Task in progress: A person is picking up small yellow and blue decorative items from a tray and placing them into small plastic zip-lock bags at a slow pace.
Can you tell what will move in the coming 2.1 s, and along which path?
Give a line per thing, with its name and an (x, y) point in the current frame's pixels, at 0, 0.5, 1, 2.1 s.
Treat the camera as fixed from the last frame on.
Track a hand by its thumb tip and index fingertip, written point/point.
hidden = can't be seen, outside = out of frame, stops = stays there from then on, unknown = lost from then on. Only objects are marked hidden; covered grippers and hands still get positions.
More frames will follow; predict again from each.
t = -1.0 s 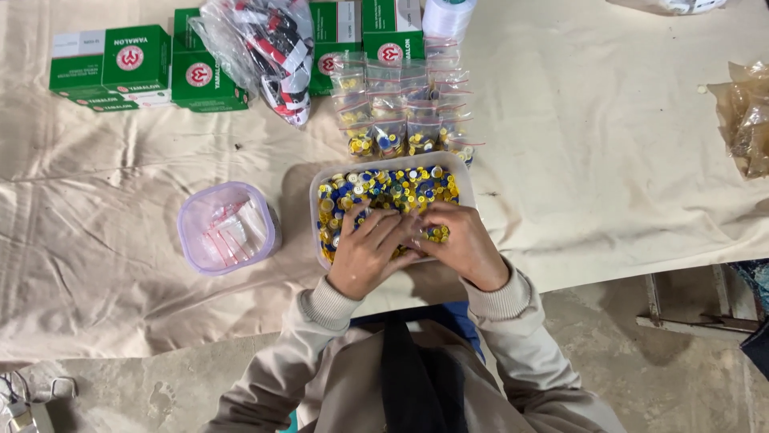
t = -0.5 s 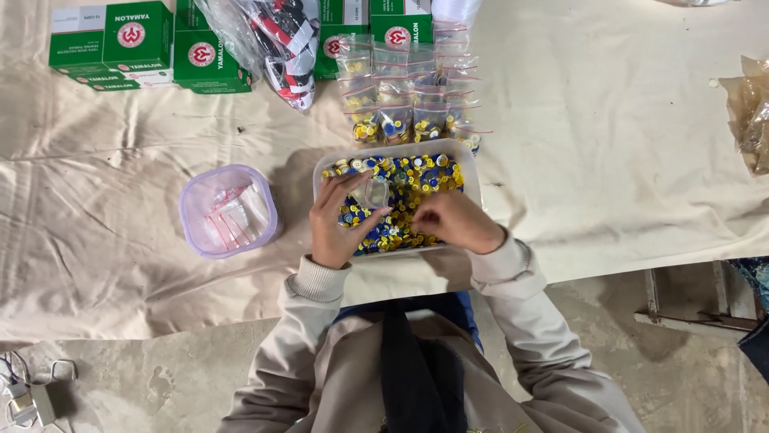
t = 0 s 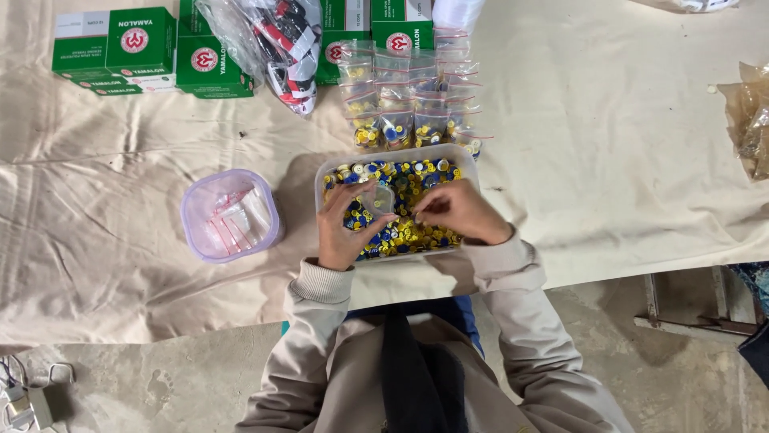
small clear zip-lock bag: (380, 201) (399, 207) stops
pinch of small yellow and blue buttons: hidden (420, 203) (410, 201) (398, 197)
left hand: (392, 212)/(373, 180) (413, 217)/(394, 187) (413, 214)/(390, 185) (411, 213)/(393, 192)
right hand: (417, 215)/(414, 211) (420, 204)/(416, 190) (409, 205)/(407, 193) (397, 193)/(399, 190)

